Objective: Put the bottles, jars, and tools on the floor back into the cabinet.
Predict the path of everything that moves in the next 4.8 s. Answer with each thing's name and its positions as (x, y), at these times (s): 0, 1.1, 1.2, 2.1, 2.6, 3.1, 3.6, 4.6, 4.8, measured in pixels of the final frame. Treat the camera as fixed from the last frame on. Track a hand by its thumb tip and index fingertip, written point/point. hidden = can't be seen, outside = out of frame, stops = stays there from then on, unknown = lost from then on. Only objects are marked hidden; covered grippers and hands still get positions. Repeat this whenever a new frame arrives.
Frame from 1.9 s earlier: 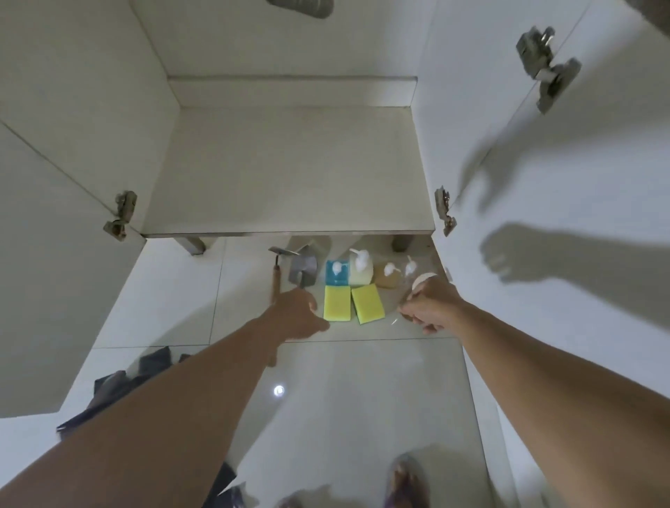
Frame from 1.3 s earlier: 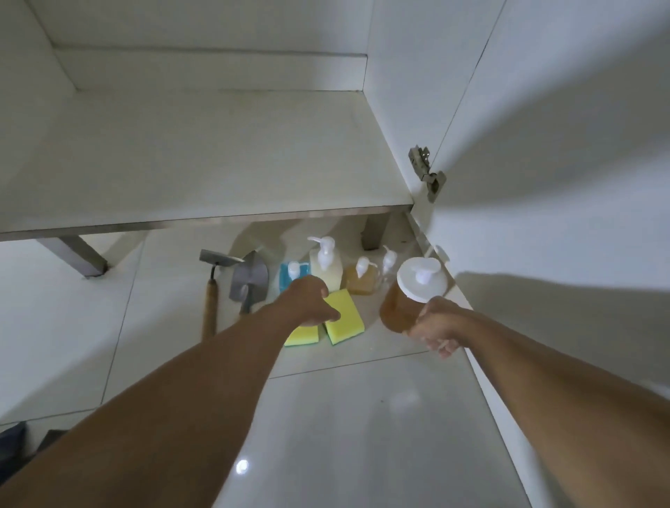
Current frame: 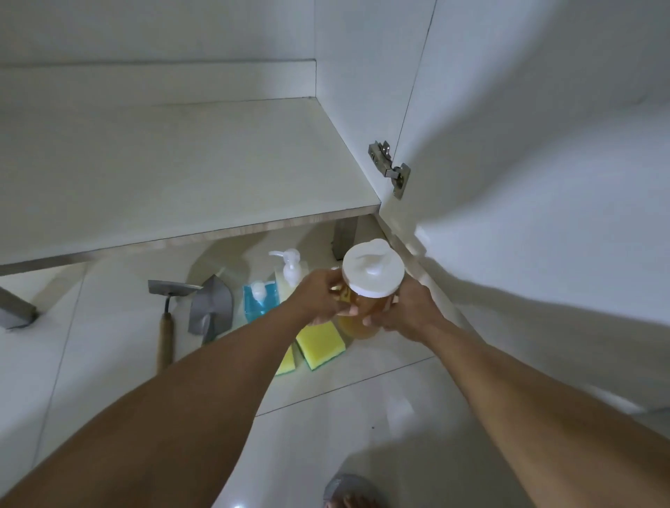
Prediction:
large amber pump bottle: (366, 293) (294, 124) (295, 126) (310, 90) (310, 77) (305, 70) stops
left hand: (356, 314)/(353, 282) (286, 112)/(264, 87) (287, 109)/(271, 89) (294, 109)/(285, 85) unknown
right hand: (366, 324)/(374, 278) (295, 116)/(303, 104) (294, 116)/(304, 104) (314, 83)/(315, 90) (312, 85)/(311, 84) (305, 81)/(304, 76) (314, 105)/(311, 101) (340, 253)/(343, 247) (334, 273)/(334, 263)

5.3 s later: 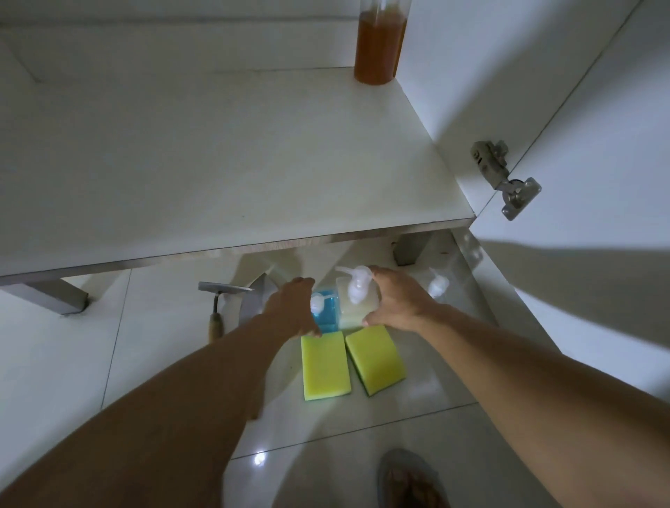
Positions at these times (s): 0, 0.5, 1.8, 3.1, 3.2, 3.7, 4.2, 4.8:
white pump bottle: (357, 299) (357, 301) (419, 245) (391, 66) (389, 62) (387, 53) (392, 51) (392, 51)
blue pump bottle: (325, 310) (326, 310) (336, 268) (364, 117) (364, 113) (366, 104) (392, 96) (401, 91)
left hand: (324, 333)/(311, 280) (329, 326)/(318, 277) (337, 286)/(326, 228) (366, 131)/(353, 94) (366, 127)/(354, 90) (370, 114)/(349, 94) (381, 108)/(374, 99) (388, 102)/(380, 90)
right hand: (362, 326)/(359, 276) (363, 321)/(360, 274) (430, 258)/(429, 194) (408, 70)/(416, 49) (409, 55)/(413, 38) (413, 38)/(407, 35) (419, 96)/(410, 91) (416, 106)/(412, 101)

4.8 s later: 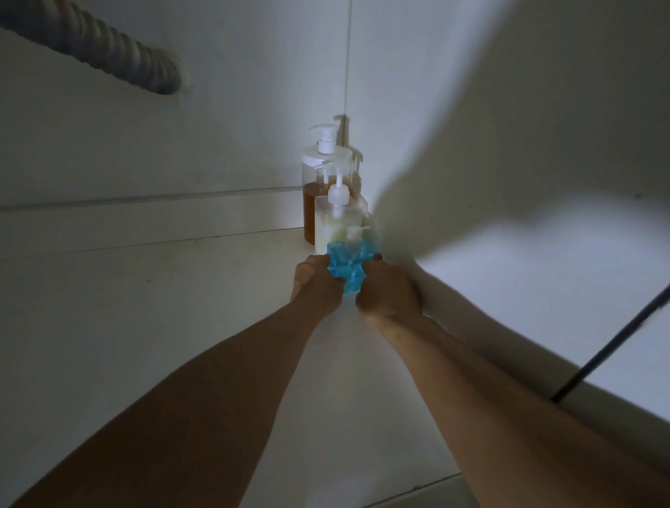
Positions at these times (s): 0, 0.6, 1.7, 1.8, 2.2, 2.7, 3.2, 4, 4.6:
yellow pump bottle: outside outside outside outside outside outside (324, 374) (345, 330) (386, 311)
clear pump bottle: outside outside outside outside outside outside (395, 321) (367, 275) (366, 268)
left hand: (340, 274)/(331, 259) (335, 320)/(315, 294) outside outside outside outside (310, 464)/(295, 349) (337, 358)/(318, 295) (386, 333)/(354, 303)
right hand: (371, 282)/(367, 273) (397, 324)/(386, 310) outside outside outside outside (409, 337)/(402, 290) (379, 253)/(359, 231) (394, 228)/(396, 215)

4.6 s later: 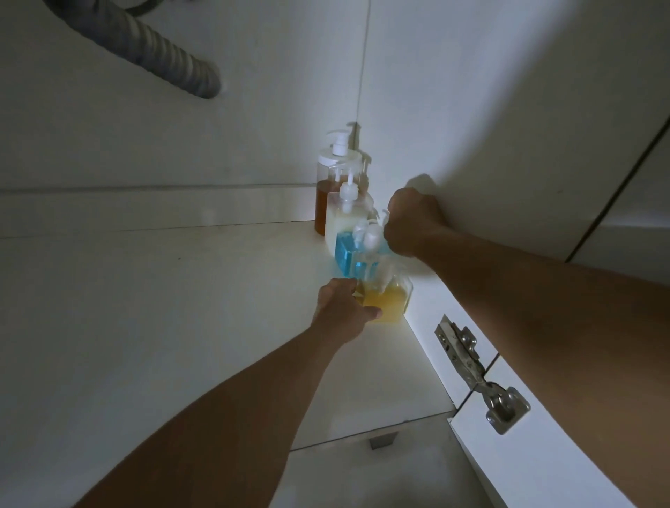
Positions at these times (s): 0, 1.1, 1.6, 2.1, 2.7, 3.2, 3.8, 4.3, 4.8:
yellow pump bottle: (385, 297) (381, 294) (387, 281) stops
yellow sponge: outside outside outside outside outside (247, 350) (259, 252) (262, 228) (259, 230)
yellow sponge: outside outside outside outside outside (328, 334) (292, 249) (297, 225) (298, 227)
left hand: (386, 306)/(359, 283) (359, 427)/(324, 370) outside outside outside (240, 390)/(242, 295) (252, 270)/(251, 242) (259, 258)/(259, 225) (249, 270)/(251, 231)
right hand: (396, 219)/(399, 209) (463, 352)/(429, 339) outside outside outside/(341, 474) (342, 370)/(313, 290) (311, 259)/(312, 266) (306, 259)/(303, 236) (303, 266)/(297, 243)

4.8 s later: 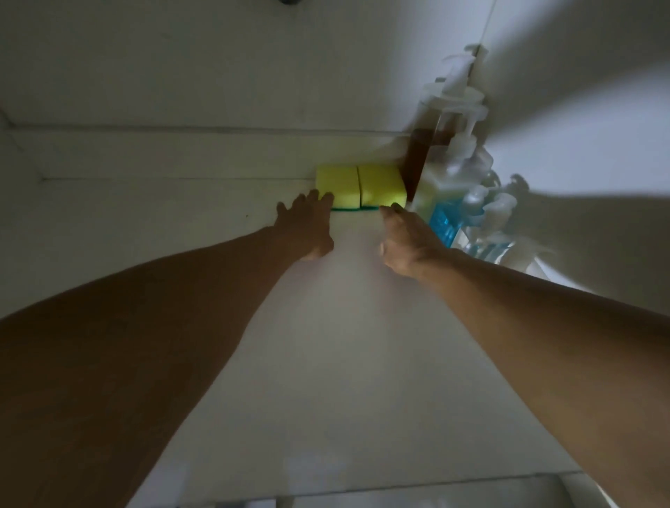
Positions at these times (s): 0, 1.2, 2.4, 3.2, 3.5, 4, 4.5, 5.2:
wooden-handled hand hoe: hidden hidden hidden hidden (82, 384) (186, 264) (208, 260) (220, 246)
wooden-handled trowel: outside outside outside (166, 478) (265, 280) (273, 223) stops
left hand: (323, 238)/(327, 190) outside outside outside (139, 358)/(126, 354) (206, 272)/(198, 271) (226, 268)/(208, 262) (232, 255)/(225, 263)
right hand: (388, 239)/(382, 210) outside outside outside (253, 343)/(269, 317) (255, 250)/(272, 237) (251, 246)/(274, 233) (272, 251)/(282, 249)

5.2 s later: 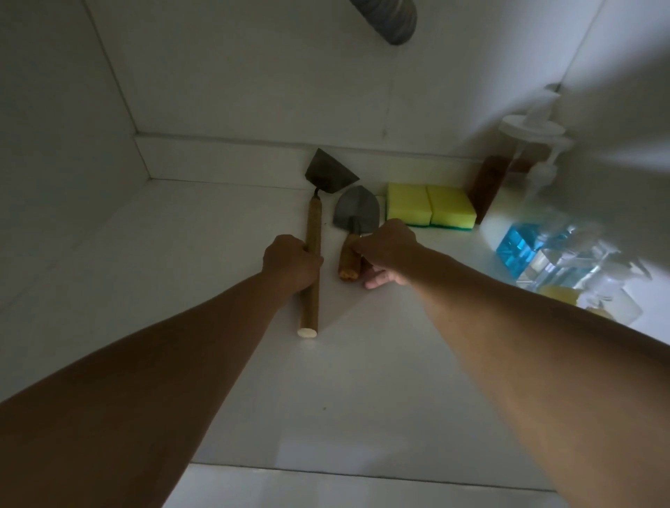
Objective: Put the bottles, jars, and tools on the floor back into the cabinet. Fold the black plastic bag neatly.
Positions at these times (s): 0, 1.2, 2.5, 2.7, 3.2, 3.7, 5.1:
wooden-handled hand hoe: (313, 246) (306, 267) stops
left hand: (322, 255)/(313, 263) (273, 325)/(226, 275) unknown
right hand: (356, 256)/(363, 255) (355, 269)/(369, 271) unknown

